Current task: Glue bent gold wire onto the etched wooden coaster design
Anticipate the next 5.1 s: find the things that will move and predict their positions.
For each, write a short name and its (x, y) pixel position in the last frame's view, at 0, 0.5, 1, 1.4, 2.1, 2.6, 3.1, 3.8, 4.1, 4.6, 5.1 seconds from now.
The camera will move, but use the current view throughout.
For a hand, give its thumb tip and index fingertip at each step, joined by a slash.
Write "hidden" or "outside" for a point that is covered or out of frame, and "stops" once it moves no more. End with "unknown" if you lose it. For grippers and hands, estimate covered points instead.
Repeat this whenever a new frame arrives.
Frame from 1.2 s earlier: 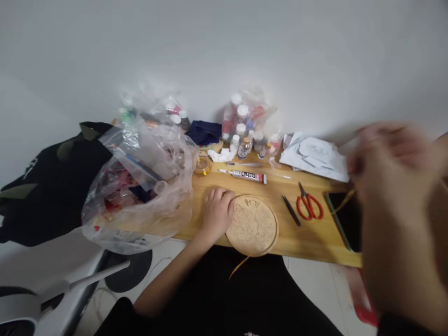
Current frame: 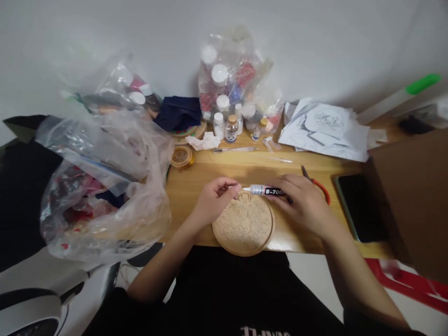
B-7000 glue tube: (272, 191) (277, 203) (306, 199) (294, 198) (289, 200) (288, 202) (294, 204) stops
small white glue cap: (243, 189) (236, 198) (226, 206) (220, 208) stops
length of thin gold wire: hidden hidden (199, 180) (200, 187) (201, 197) (199, 192) (195, 185) stops
left hand: (239, 188)/(239, 188) (240, 195)/(239, 195) (232, 206)/(231, 207) (224, 210)/(225, 207) stops
right hand: (267, 197)/(267, 190) (288, 206)/(288, 193) (316, 187)/(295, 193) (309, 183)/(287, 191) (301, 186)/(282, 193) (298, 189)/(282, 193) (303, 194)/(285, 196) (299, 194)/(283, 197) stops

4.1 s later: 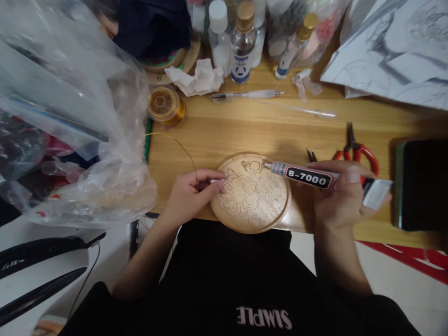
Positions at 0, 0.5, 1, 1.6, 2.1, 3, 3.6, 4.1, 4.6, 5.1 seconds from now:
right hand: (346, 167)/(314, 168) (349, 169)/(315, 169) (349, 170)/(316, 169) (345, 172)/(315, 170) (341, 173)/(312, 170) (351, 171)/(314, 170) (350, 172)/(314, 171) (354, 172)/(315, 176) (356, 170)/(313, 175) (345, 172)/(309, 171)

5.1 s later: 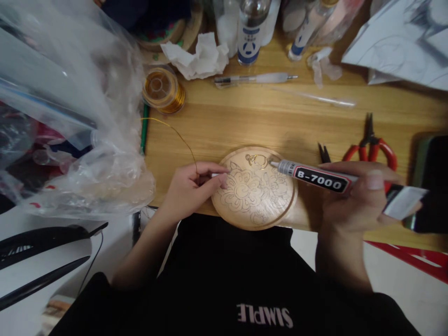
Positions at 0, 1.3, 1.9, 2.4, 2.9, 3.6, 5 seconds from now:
B-7000 glue tube: (332, 180) (343, 237) (334, 231) (333, 227) (345, 223) (366, 217) (265, 88)
small white glue cap: (217, 175) (263, 222) (272, 224) (277, 227) (277, 223) (265, 185) (217, 88)
length of thin gold wire: (180, 135) hidden (111, 187) hidden hidden (156, 141) (210, 106)
right hand: (367, 169)/(322, 167) (404, 217)/(333, 219) (385, 206)/(325, 216) (379, 189)/(320, 213) unknown

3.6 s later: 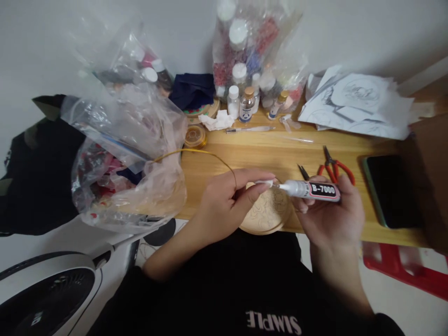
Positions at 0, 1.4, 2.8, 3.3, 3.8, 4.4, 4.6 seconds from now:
B-7000 glue tube: (317, 190) (258, 134) (252, 137) stops
small white glue cap: (265, 183) (228, 134) (220, 141) stops
length of thin gold wire: (216, 157) (226, 144) hidden hidden hidden (225, 196) (204, 250)
left hand: (269, 185)/(278, 179) (229, 150)/(232, 153) (217, 176)/(221, 165) (211, 176)/(218, 168) (215, 178)/(218, 166) (225, 196)/(227, 199) (237, 201)/(234, 209)
right hand: (345, 174)/(314, 183) (276, 130)/(273, 136) unknown

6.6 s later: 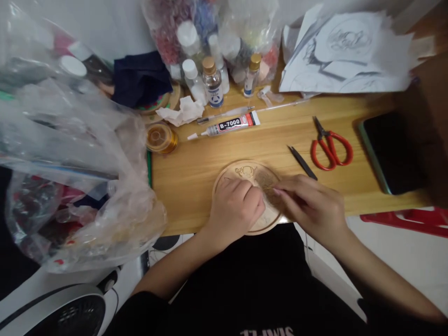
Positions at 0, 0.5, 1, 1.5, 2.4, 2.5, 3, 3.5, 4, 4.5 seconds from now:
length of thin gold wire: (269, 188) (264, 187) (263, 187) (265, 186) (268, 186) (269, 185) (266, 167) (255, 170) stops
round etched wooden coaster: (248, 196) (248, 196) (248, 196) (248, 196) (248, 196) (248, 196) (253, 197) (257, 203) stops
left hand: (259, 192)/(256, 201) (258, 190)/(259, 197) (259, 191)/(259, 195) (259, 190)/(260, 196) (260, 189)/(262, 191) (258, 188)/(260, 189) (233, 178)/(241, 163) (228, 189)/(240, 175) (232, 187)/(241, 177) (235, 188)/(244, 176)
right hand: (277, 192)/(272, 192) (271, 189)/(264, 188) (270, 191)/(262, 188) (270, 192)/(264, 190) (273, 192)/(271, 189) (275, 190)/(274, 188) (274, 170)/(273, 169) (269, 176)/(261, 173) stops

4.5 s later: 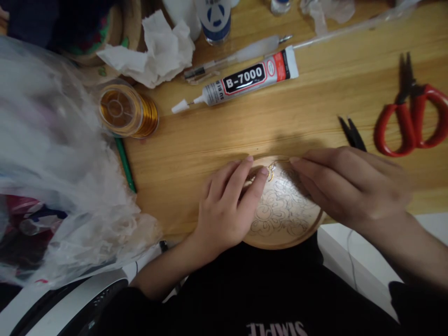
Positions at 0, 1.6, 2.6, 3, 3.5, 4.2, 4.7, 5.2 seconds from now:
length of thin gold wire: (280, 161) (322, 184) (280, 163) (278, 162) stops
black tweezers: (355, 136) hidden (332, 186) (327, 181) (327, 181) (330, 181) (330, 183) (329, 185)

